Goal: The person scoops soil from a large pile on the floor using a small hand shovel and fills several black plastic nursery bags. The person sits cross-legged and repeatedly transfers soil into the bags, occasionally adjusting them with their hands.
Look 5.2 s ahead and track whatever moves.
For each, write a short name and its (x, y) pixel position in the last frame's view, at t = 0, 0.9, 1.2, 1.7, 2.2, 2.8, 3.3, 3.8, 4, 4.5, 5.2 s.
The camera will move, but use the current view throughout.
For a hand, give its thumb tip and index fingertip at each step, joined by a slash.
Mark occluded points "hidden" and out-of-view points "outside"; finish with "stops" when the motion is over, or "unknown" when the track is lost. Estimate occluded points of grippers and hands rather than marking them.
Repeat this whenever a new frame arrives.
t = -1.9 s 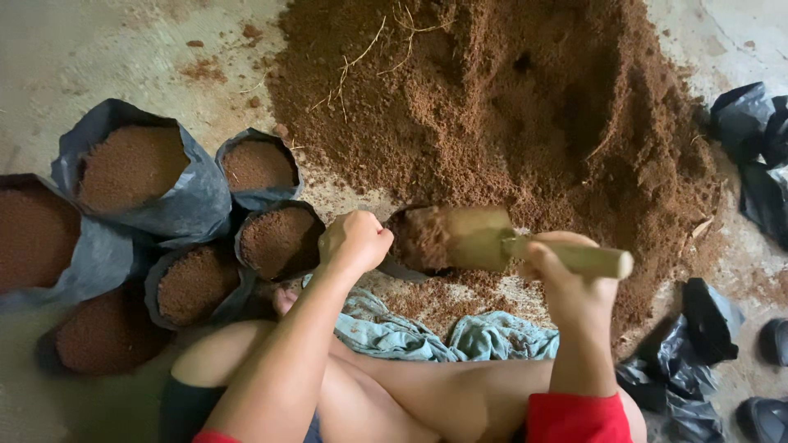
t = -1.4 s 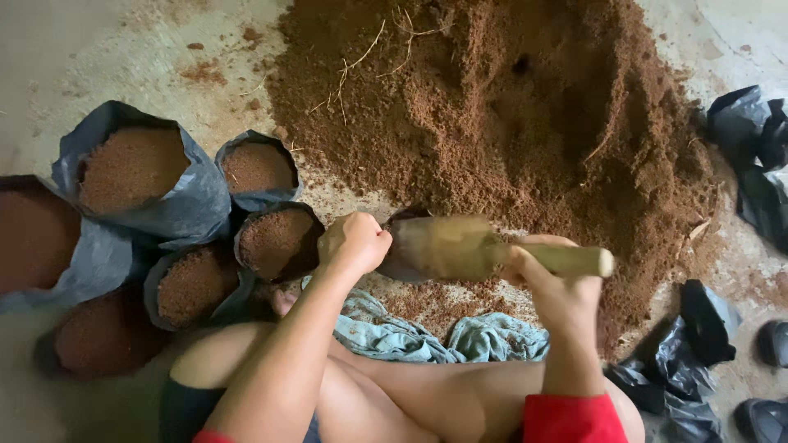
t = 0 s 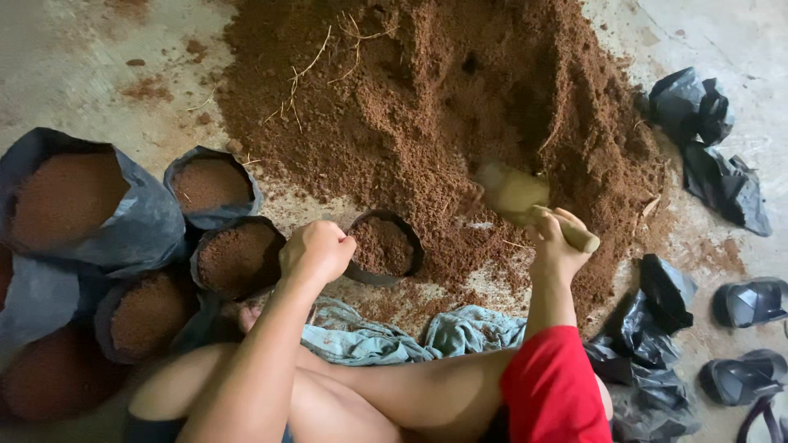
small hand shovel with wooden handle: (532, 206) (519, 226) (525, 223) (497, 235) (457, 238) (457, 233) (456, 244) (452, 240) (454, 240) (454, 242) (447, 244)
left hand: (350, 243)/(351, 249) (347, 246)/(349, 248) (345, 247)/(342, 253) (344, 243)/(336, 265) (349, 243)/(347, 246) stops
right hand: (540, 210)/(559, 211) (552, 230)/(555, 234) (565, 226)/(565, 233) (551, 227)/(551, 229) (470, 249)/(480, 232) (471, 249)/(480, 233) (471, 244)/(477, 233) (473, 234)/(483, 224) (477, 242)/(483, 231) (486, 236)/(492, 227) (483, 233)/(490, 230)

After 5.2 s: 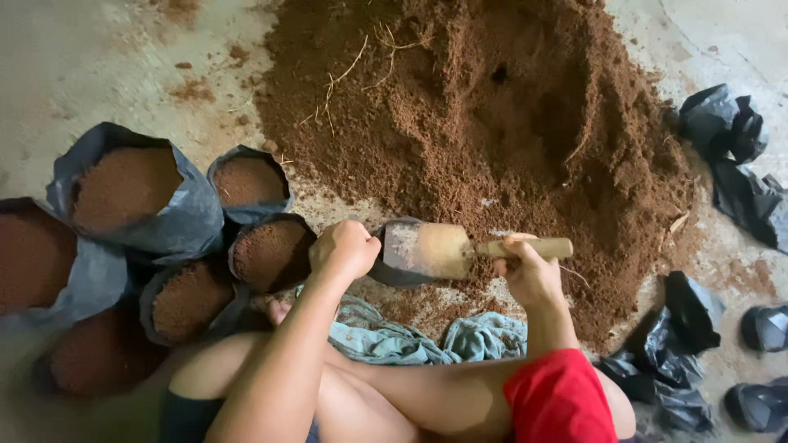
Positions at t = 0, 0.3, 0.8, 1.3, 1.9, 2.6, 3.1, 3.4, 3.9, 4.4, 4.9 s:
small hand shovel with wooden handle: (468, 250) (466, 251) (596, 274) (567, 259) (570, 260) (597, 265) (599, 286) (569, 281) (527, 257) (539, 244) (526, 252)
left hand: (374, 244)/(373, 250) (376, 244)/(374, 250) (443, 282)/(419, 265) (437, 271)/(426, 277) (397, 227)/(391, 211) (408, 235)/(405, 230) (421, 252)/(423, 227) (405, 223)/(403, 217) (375, 240)/(366, 259) (386, 248)/(354, 251) (377, 246)/(357, 260)
right hand: (505, 241)/(511, 238) (496, 243)/(504, 239) (626, 272)/(629, 268) (581, 257)/(591, 254) (586, 259)/(596, 255) (607, 258)/(621, 257) (622, 282)/(629, 283) (590, 276)/(595, 274) (551, 250)/(554, 252) (580, 248)/(581, 248) (578, 246)/(576, 253)

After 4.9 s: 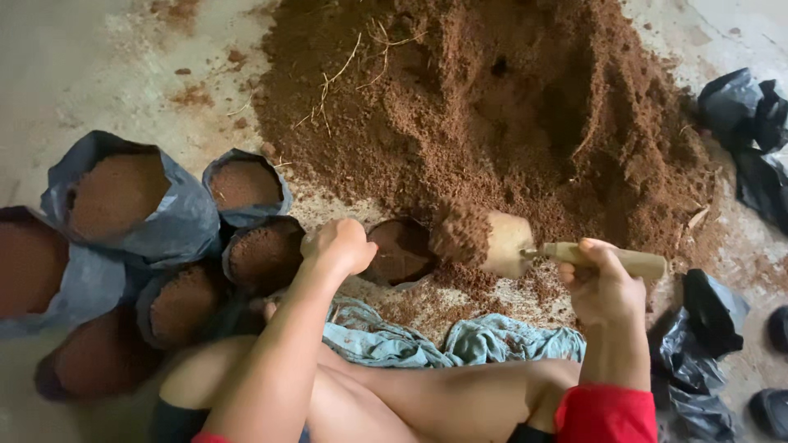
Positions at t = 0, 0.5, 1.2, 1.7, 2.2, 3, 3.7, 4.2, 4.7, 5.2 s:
small hand shovel with wooden handle: (529, 250) (495, 255) (464, 253) (479, 259) (480, 252) (472, 244) (467, 255) (461, 255) (460, 254) (466, 252)
left hand: (373, 246)/(354, 260) (367, 244)/(352, 239) (362, 249)/(359, 248) (354, 249)/(359, 257) (355, 249)/(357, 261) (350, 235)/(343, 228) (352, 228)/(340, 216) (353, 230)/(341, 220) (356, 232)/(343, 224) (365, 224)/(350, 223)
right hand: (584, 243)/(581, 249) (528, 241)/(534, 238) (465, 242)/(480, 238) (497, 247)/(508, 241) (490, 252)/(504, 244) (512, 238)/(518, 233) (507, 248)/(512, 246) (496, 247)/(506, 245) (496, 243)/(504, 243) (505, 241)/(516, 243)

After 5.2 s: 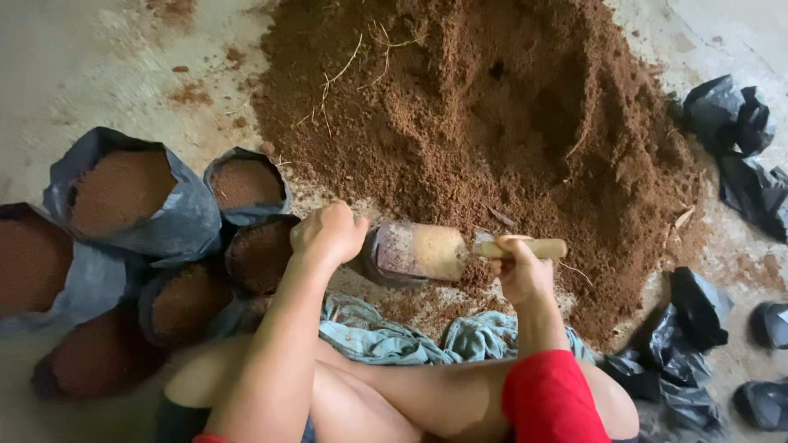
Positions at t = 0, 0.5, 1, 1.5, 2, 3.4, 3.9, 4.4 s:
small hand shovel with wooden handle: (463, 251) (512, 229) (549, 231) (550, 230) (516, 233) (497, 259) (480, 253) (468, 252)
left hand: (366, 222)/(349, 222) (382, 236)/(366, 230) (430, 256)/(408, 248) (428, 279)/(422, 278) (430, 268)/(429, 277) (376, 228)/(378, 233) stops
right hand: (500, 239)/(511, 242) (563, 231)/(563, 243) (571, 237)/(583, 242) (561, 233)/(575, 242) (538, 238)/(549, 239) (541, 249)/(548, 246) (500, 243)/(507, 240) (477, 248)/(483, 239)

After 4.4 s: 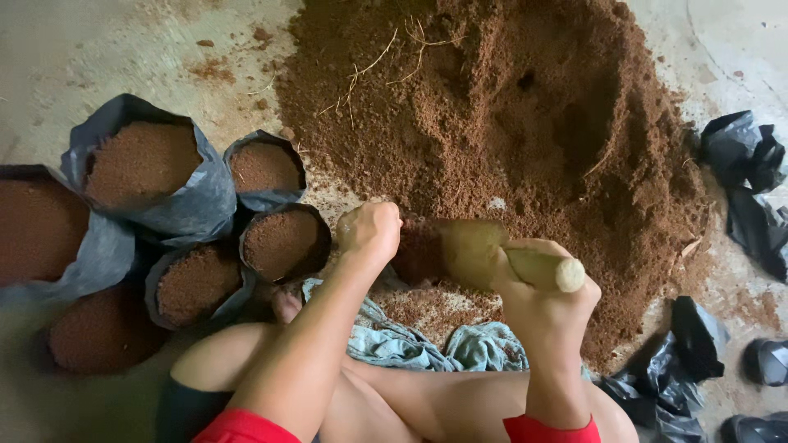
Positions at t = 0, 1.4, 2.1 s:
small hand shovel with wooden handle: (495, 260) (478, 274) (471, 263)
left hand: (394, 226)/(391, 234) (388, 184)/(386, 181) (384, 179)/(383, 177)
right hand: (504, 257)/(512, 248) (521, 269)/(526, 268) (512, 257)/(515, 265)

